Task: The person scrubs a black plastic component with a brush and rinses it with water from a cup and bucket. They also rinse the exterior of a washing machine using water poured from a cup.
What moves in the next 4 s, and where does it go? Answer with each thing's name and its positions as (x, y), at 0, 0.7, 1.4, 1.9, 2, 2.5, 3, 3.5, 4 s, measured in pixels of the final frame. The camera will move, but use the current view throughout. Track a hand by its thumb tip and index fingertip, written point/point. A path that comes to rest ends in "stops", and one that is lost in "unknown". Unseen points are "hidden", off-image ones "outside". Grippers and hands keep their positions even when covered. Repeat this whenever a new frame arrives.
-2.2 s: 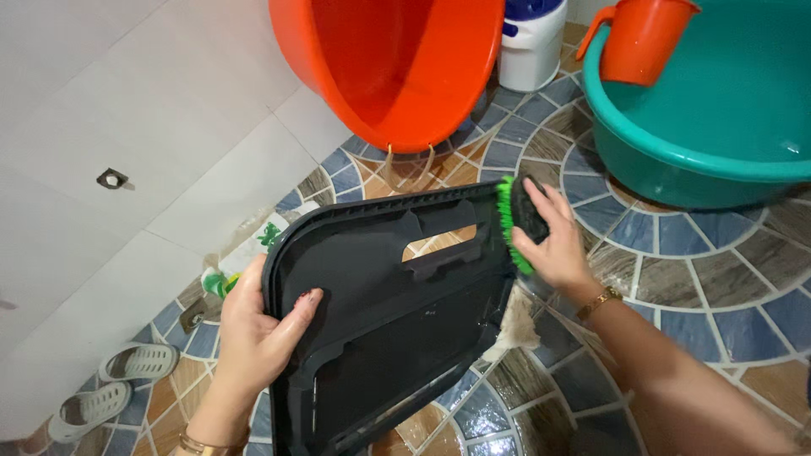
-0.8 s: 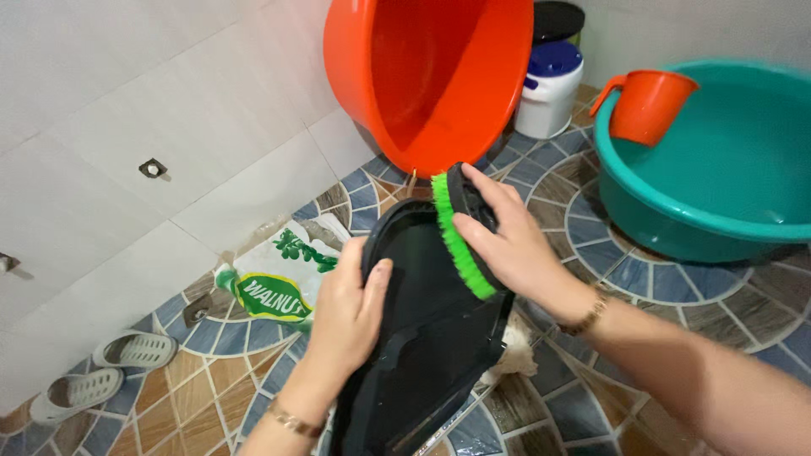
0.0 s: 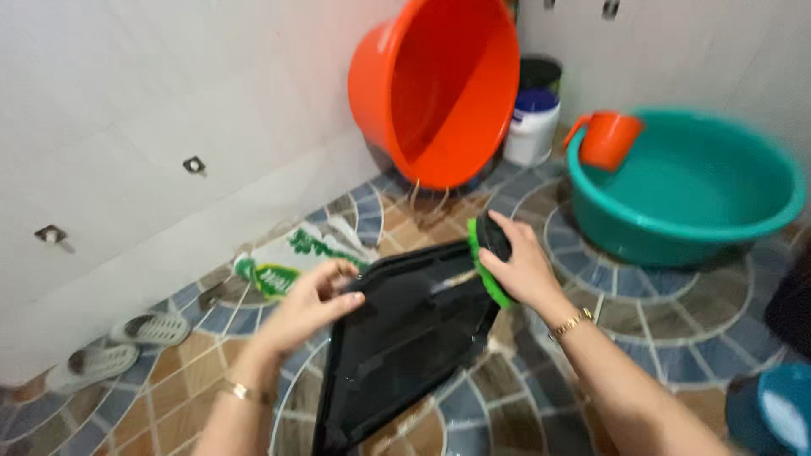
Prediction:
black plastic lid panel: (405, 336) (391, 400) (419, 349) (398, 356) (410, 355) (407, 346) (398, 354) (396, 349) (390, 346)
black scrub brush with green bristles: (490, 257) (419, 305) (439, 248) (480, 260) (455, 270) (520, 268) (469, 255) (445, 275) (452, 265)
left hand: (366, 307)/(367, 281) (373, 357)/(384, 331) (397, 322)/(388, 313) (361, 312)/(350, 292) (374, 318)/(358, 310) (353, 319)/(345, 308) (365, 300)/(349, 286) (356, 310)/(343, 296) (342, 315)/(327, 302)
right hand: (479, 254)/(492, 212) (409, 310)/(424, 262) (415, 285)/(432, 222) (476, 264)/(490, 206) (456, 294)/(458, 225) (518, 289)/(496, 239) (464, 284)/(462, 229) (444, 307)/(433, 258) (452, 299)/(441, 250)

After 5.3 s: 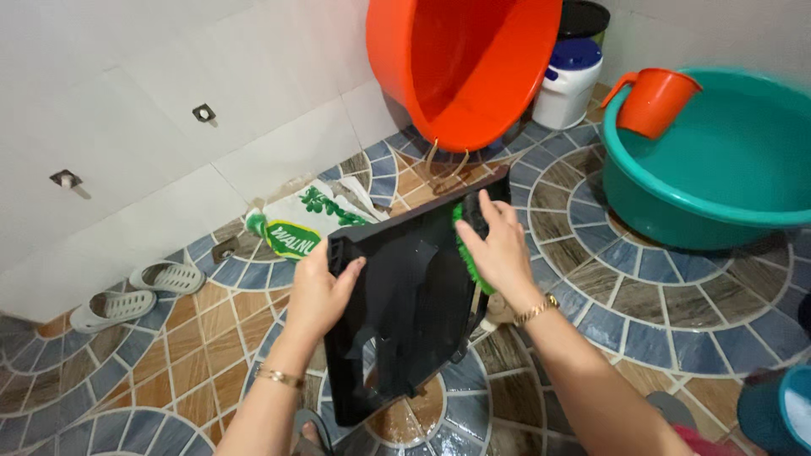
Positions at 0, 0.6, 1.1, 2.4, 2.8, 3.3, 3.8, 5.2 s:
black scrub brush with green bristles: (473, 238) (413, 294) (428, 284) (450, 280) (442, 296) (431, 340) (435, 367) (445, 221)
left hand: (362, 260)/(348, 249) (356, 257)/(340, 252) (375, 243)/(363, 244) (363, 245)/(348, 246) (359, 257)/(342, 251) (340, 247)/(327, 247) (340, 250)/(328, 251) (359, 263)/(345, 263)
right hand: (459, 227)/(484, 192) (402, 327)/(402, 270) (424, 312)/(429, 266) (450, 271)/(467, 234) (435, 281)/(444, 245) (423, 360)/(432, 310) (429, 382)/(441, 332) (434, 234)/(445, 193)

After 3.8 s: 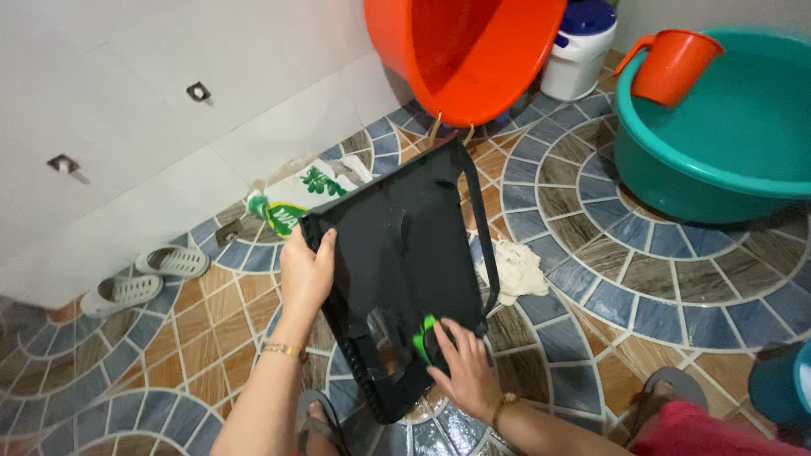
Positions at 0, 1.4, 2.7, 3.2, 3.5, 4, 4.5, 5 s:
black plastic lid panel: (399, 272) (409, 275) (410, 271) (394, 272) (401, 270) (407, 274) (415, 336) (440, 299)
black scrub brush with green bristles: (432, 345) (439, 197) (471, 213) (468, 283) (456, 228) (425, 300) (449, 293) (505, 258)
left hand: (332, 229)/(319, 230) (351, 242)/(337, 242) (352, 237)/(337, 237) (324, 239)/(313, 232) (334, 236)/(321, 236) (342, 235)/(329, 236) (370, 256)/(393, 268) (378, 293)/(389, 273)
right hand: (426, 359)/(438, 310) (428, 210)/(438, 167) (459, 232)/(475, 194) (457, 297)/(466, 262) (449, 246)/(460, 212) (421, 297)/(438, 264) (444, 263)/(446, 250) (498, 242)/(505, 217)

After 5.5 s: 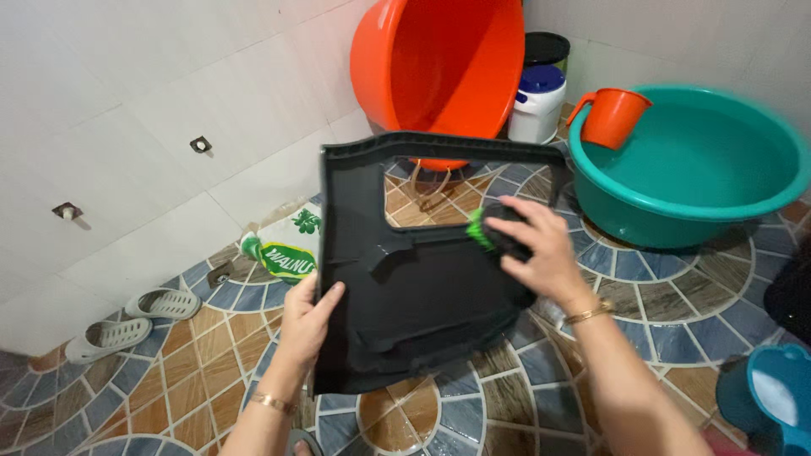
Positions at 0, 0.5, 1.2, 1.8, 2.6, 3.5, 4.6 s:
black plastic lid panel: (428, 263) (451, 294) (443, 319) (449, 317) (415, 298) (409, 300) (402, 290)
black scrub brush with green bristles: (499, 229) (421, 261) (454, 220) (448, 215) (523, 188) (571, 182) (567, 199)
left hand: (344, 286)/(350, 274) (366, 301)/(371, 285) (368, 326)/(366, 319) (357, 325)/(356, 315) (303, 320)/(307, 304) (299, 318)/(303, 305) (294, 322)/(298, 305)
right hand: (505, 257)/(489, 219) (423, 298)/(405, 260) (456, 250)/(452, 219) (450, 260)/(438, 230) (519, 220)/(514, 186) (560, 203)/(565, 167) (545, 217)/(553, 184)

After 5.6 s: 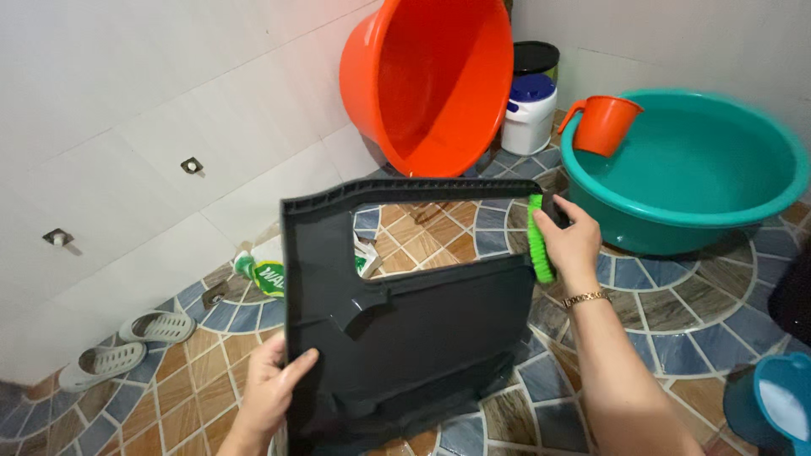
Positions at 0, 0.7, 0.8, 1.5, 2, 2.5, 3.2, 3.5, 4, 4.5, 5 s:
black plastic lid panel: (405, 310) (409, 318) (407, 318) (408, 334) (411, 325) (410, 321) (411, 335) (405, 335) (409, 342) (420, 328) (395, 267)
black scrub brush with green bristles: (545, 236) (508, 235) (459, 230) (403, 232) (425, 244) (476, 243) (481, 231) (450, 231) (384, 241) (516, 232) (559, 208)
left hand: (312, 353)/(315, 336) (319, 358)/(325, 336) (322, 356)/(328, 334) (334, 359)/(340, 337) (342, 354)/(349, 330) (340, 355)/(347, 333) (348, 363)/(356, 339) (341, 359)/(348, 333) (355, 360)/(359, 334) (342, 356)/(350, 333) (319, 287)/(319, 271)
right hand: (533, 215)/(551, 199) (494, 224)/(509, 192) (451, 243)/(462, 207) (397, 259)/(405, 217) (415, 242)/(430, 208) (464, 220)/(482, 195) (476, 208)/(495, 188) (443, 219)/(461, 191) (380, 242)/(396, 201) (504, 213)/(525, 189) (558, 182)/(572, 175)

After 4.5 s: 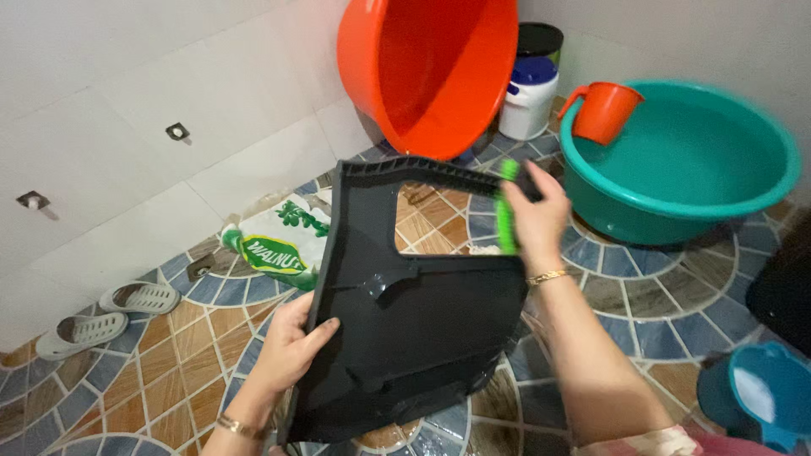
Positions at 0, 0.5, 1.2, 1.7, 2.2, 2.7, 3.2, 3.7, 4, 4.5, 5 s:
black plastic lid panel: (416, 298) (392, 235) (458, 287) (481, 275) (491, 249) (491, 249) (491, 249) (482, 263) (480, 248) (472, 246) (473, 195)
black scrub brush with green bristles: (516, 205) (558, 184) (561, 281) (582, 274) stops
orange plastic cup with handle: (606, 113) (606, 113) (606, 113) (606, 113) (646, 176) (691, 153) (487, 279) (483, 273) (476, 261) (528, 179) (653, 199)
left hand: (335, 323)/(344, 301) (314, 253)/(314, 236) (399, 291)/(399, 284) (429, 268)/(411, 243) (542, 228)/(539, 200) (508, 310)/(506, 286) (459, 299)/(466, 303) (408, 311)/(400, 309) (408, 282)/(403, 288) (392, 276)/(389, 283) (392, 243)/(395, 247)
right hand: (505, 186)/(526, 163) (559, 159)/(572, 153) (557, 297)/(566, 262) (592, 134)/(617, 93) (660, 178)/(656, 183) (700, 203)/(712, 199) (482, 275)/(481, 276) (487, 287)/(488, 288) (471, 247)/(475, 249) (564, 152)/(552, 155) (666, 188)/(669, 192)

